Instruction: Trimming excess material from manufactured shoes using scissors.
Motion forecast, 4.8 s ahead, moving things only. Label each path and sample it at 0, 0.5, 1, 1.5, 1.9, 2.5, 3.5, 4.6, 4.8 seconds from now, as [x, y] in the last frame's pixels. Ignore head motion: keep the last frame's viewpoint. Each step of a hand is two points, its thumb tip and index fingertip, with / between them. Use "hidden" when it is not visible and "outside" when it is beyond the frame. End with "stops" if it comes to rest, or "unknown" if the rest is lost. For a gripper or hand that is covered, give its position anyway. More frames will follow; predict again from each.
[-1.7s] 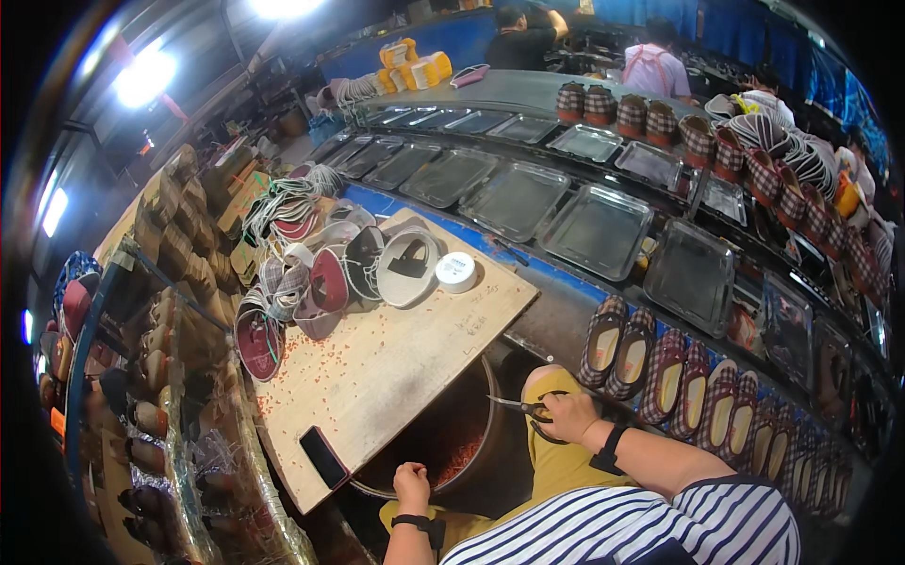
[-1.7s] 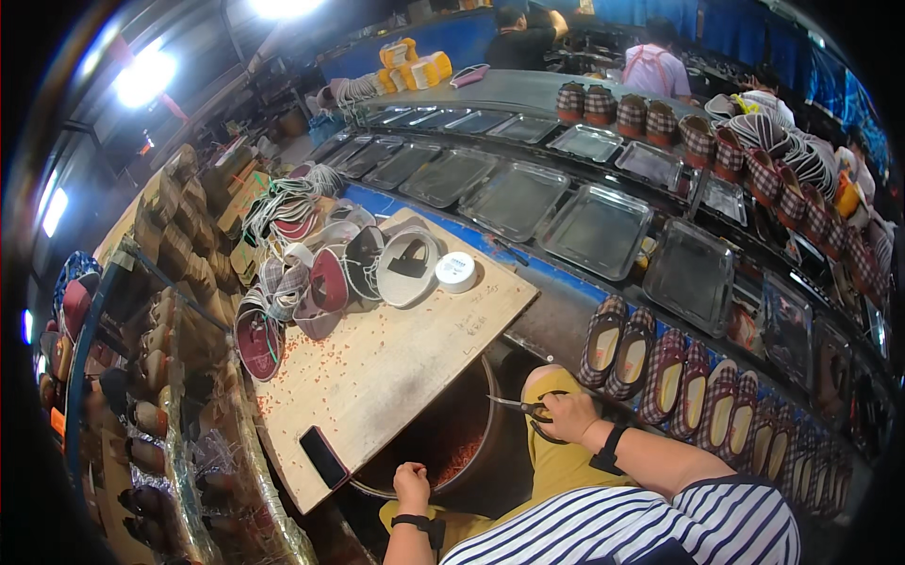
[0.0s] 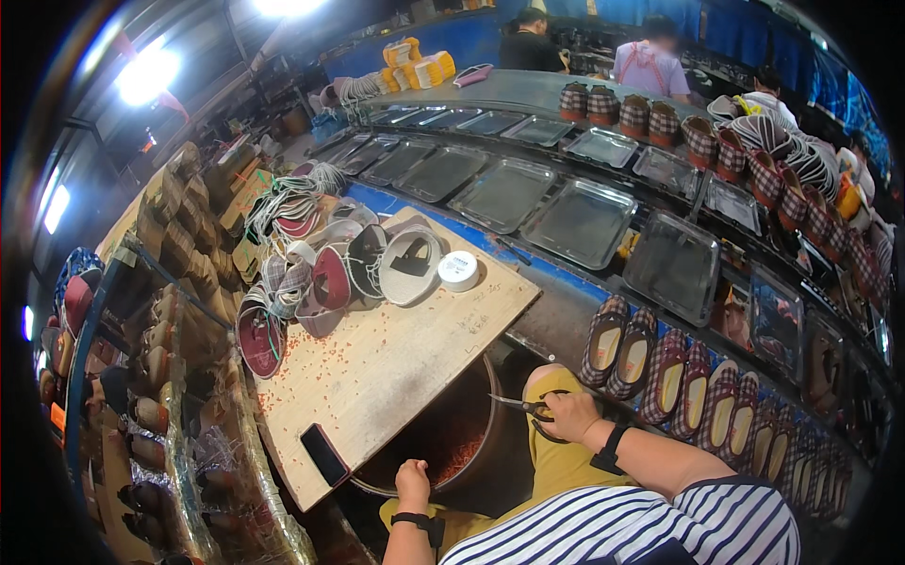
black-handled scissors: [527, 407] [528, 408] [529, 406] [528, 407] [528, 407] [528, 406] [528, 405] [790, 360] [791, 355]
pair of tan shoes with bows: hidden hidden hidden [810, 357] [810, 357] [810, 357] [810, 357] [794, 339] [790, 343]
right hand: [539, 418]/[550, 405] [538, 418]/[550, 407] [539, 420]/[549, 406] [539, 421]/[550, 407] [539, 420]/[550, 407] [539, 420]/[550, 407] [539, 417]/[551, 406] [792, 368]/[792, 364] [798, 369]/[803, 358]

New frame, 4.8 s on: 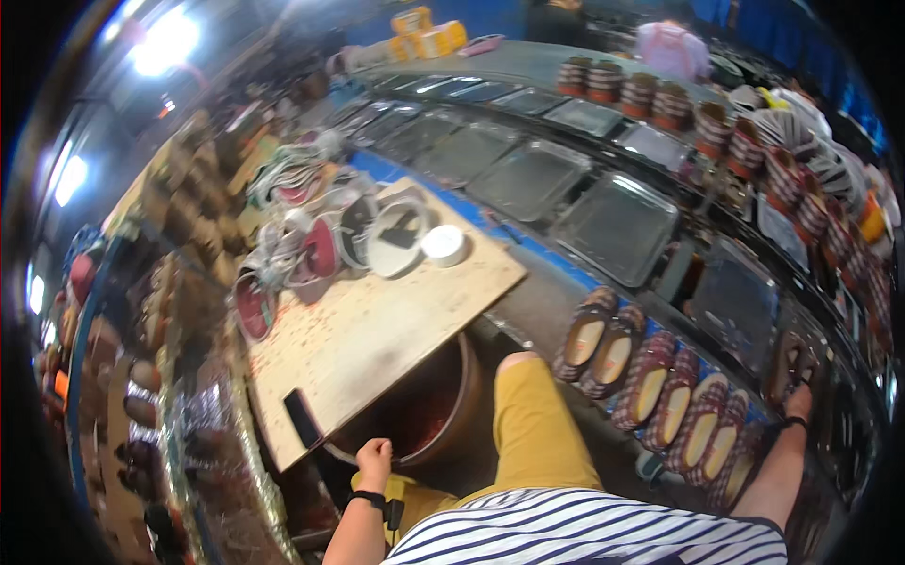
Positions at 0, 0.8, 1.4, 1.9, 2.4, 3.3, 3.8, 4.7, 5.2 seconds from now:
black-handled scissors: [793, 376] [413, 440] [434, 437] [405, 439] [426, 435] [435, 476] [478, 429] [523, 364] [518, 366]
pair of tan shoes with bows: [795, 363] [340, 417] [360, 426] [363, 463] [364, 478] [332, 459] [358, 430] [226, 454] [186, 385]
left hand: [391, 439]/[391, 438] [400, 447]/[403, 446] [401, 419]/[399, 424] [376, 467]/[386, 458] [384, 480]/[394, 471] [354, 455]/[369, 449] [412, 456]/[401, 449] [311, 467]/[298, 471] [222, 400]/[213, 404]
right hand: [799, 392]/[806, 382] [438, 425]/[439, 417] [457, 447]/[455, 427] [411, 464]/[427, 438] [429, 456]/[454, 440] [446, 493]/[461, 467] [482, 451]/[500, 432] [525, 379]/[536, 365] [528, 379]/[533, 367]

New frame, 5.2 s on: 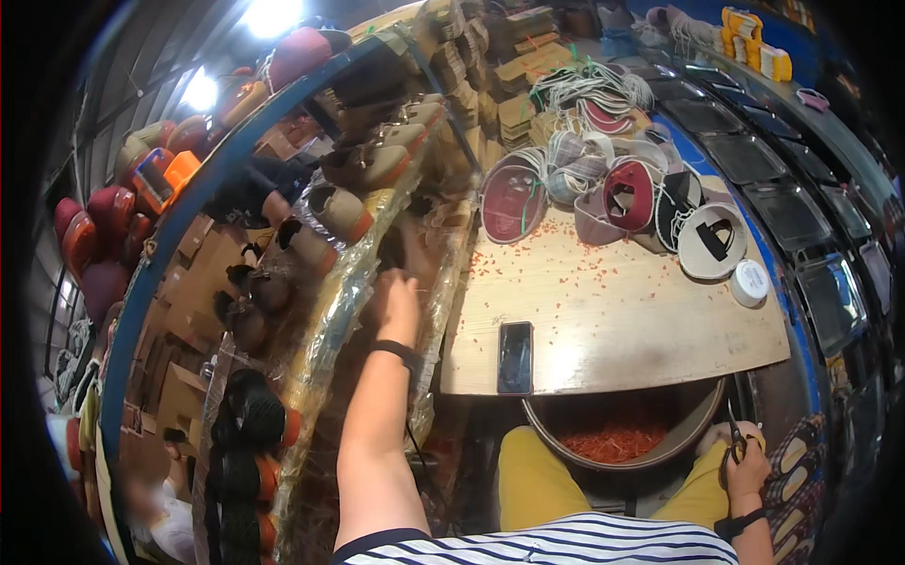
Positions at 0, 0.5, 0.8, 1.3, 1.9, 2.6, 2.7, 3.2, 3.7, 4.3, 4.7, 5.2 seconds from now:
black-handled scissors: [735, 435] [734, 435] [733, 438] [748, 445] hidden [828, 525] [827, 518] [814, 465] [604, 480] [695, 455] [654, 456] [661, 454]
pair of tan shoes with bows: [404, 251] [419, 232] stops
pair of black shoes with orange soles: hidden hidden hidden hidden hidden hidden hidden [803, 424] [644, 429] [634, 421] [596, 451] [595, 469]
left hand: [425, 282]/[407, 280] [608, 394]/[612, 368] [624, 452]/[631, 435] [596, 447]/[586, 448] [586, 438]/[573, 444] [581, 439]/[567, 444] [586, 440]/[571, 445] [581, 439]/[583, 437] [598, 452]/[598, 441] [621, 432]/[616, 433] [584, 461]/[595, 455] [584, 474]/[592, 472]

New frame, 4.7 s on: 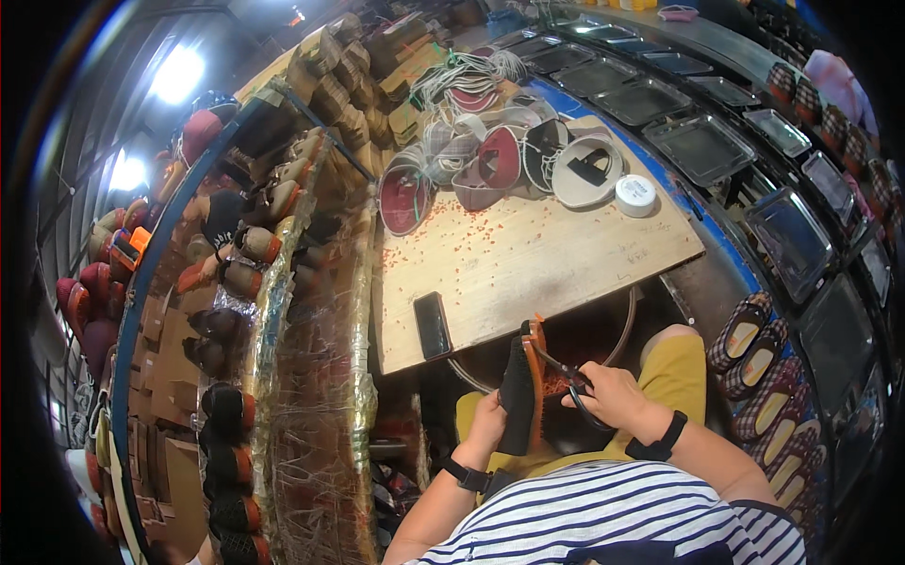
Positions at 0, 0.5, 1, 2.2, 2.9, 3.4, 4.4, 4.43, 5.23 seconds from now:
black-handled scissors: [568, 374] [582, 373] [578, 411] [621, 380] [665, 348] [653, 352] [853, 417] [853, 428] [868, 425]
pair of black shoes with orange soles: [523, 388] [526, 404] [494, 374] [522, 349] [322, 373] hidden hidden hidden hidden
left hand: [516, 400]/[524, 392] [516, 411]/[525, 408] [494, 377]/[508, 367] [537, 383]/[531, 371] [371, 415]/[357, 423] [289, 512]/[293, 515] [530, 378]/[520, 387] stops
right hand: [564, 403]/[586, 383] [579, 398]/[605, 387] [580, 437]/[603, 412] [618, 403]/[641, 392] [659, 368]/[677, 359] [651, 374]/[671, 363] [849, 431]/[850, 427] [853, 446]/[853, 442] [869, 423]/[876, 425]

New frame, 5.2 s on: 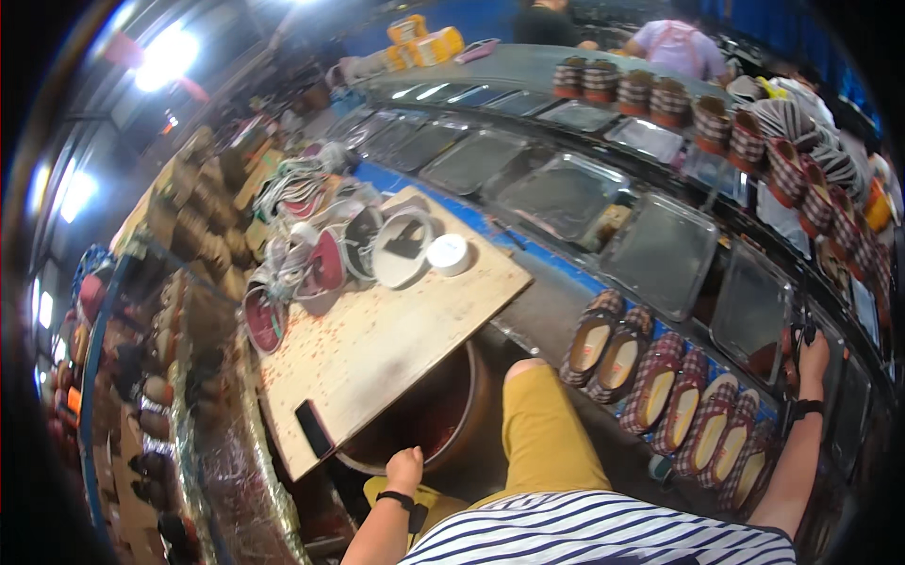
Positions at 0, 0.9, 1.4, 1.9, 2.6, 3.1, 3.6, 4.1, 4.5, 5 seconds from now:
black-handled scissors: [803, 336] [424, 477] [461, 420] [424, 441] [439, 441] [443, 445] [452, 419] [449, 435] [453, 471] [451, 478]
pair of black shoes with orange soles: [799, 350] [392, 427] [407, 421] [402, 467] [409, 474] [409, 478] [402, 476] [401, 475] [369, 464] [374, 461]
left hand: [418, 447]/[415, 458] [408, 460]/[407, 459] [413, 430]/[413, 439] [393, 471]/[401, 465] [404, 475]/[413, 469] [402, 475]/[412, 472] [397, 477]/[407, 472] [400, 481]/[410, 477] [367, 466]/[379, 457] [374, 463]/[386, 457]
right hand: [803, 335]/[813, 331] [447, 467]/[439, 460] [474, 440]/[478, 419] [428, 464]/[446, 441] [438, 462]/[463, 449] [444, 467]/[470, 448] [446, 430]/[466, 442] [448, 452]/[474, 439] [463, 492]/[479, 466] [461, 501]/[476, 475]

